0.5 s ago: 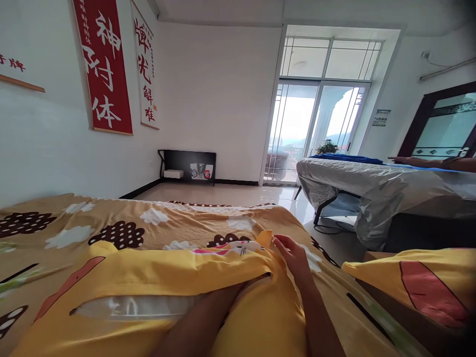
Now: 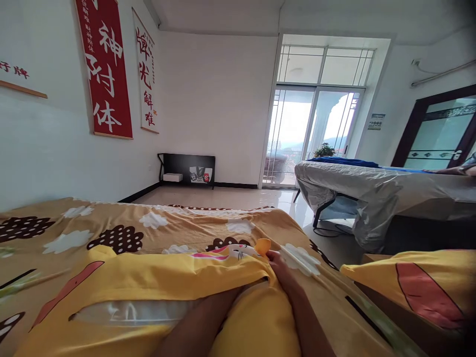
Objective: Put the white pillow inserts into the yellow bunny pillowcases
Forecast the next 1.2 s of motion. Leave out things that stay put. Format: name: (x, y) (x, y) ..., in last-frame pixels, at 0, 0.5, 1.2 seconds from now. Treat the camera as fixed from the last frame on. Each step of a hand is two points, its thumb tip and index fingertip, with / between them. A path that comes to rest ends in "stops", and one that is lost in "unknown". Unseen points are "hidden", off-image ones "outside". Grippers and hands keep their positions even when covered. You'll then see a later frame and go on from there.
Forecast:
yellow bunny pillowcase: (178, 288) (180, 291) (175, 319)
right hand: (255, 257)/(255, 260) (273, 243)/(268, 249) (303, 215)/(304, 221)

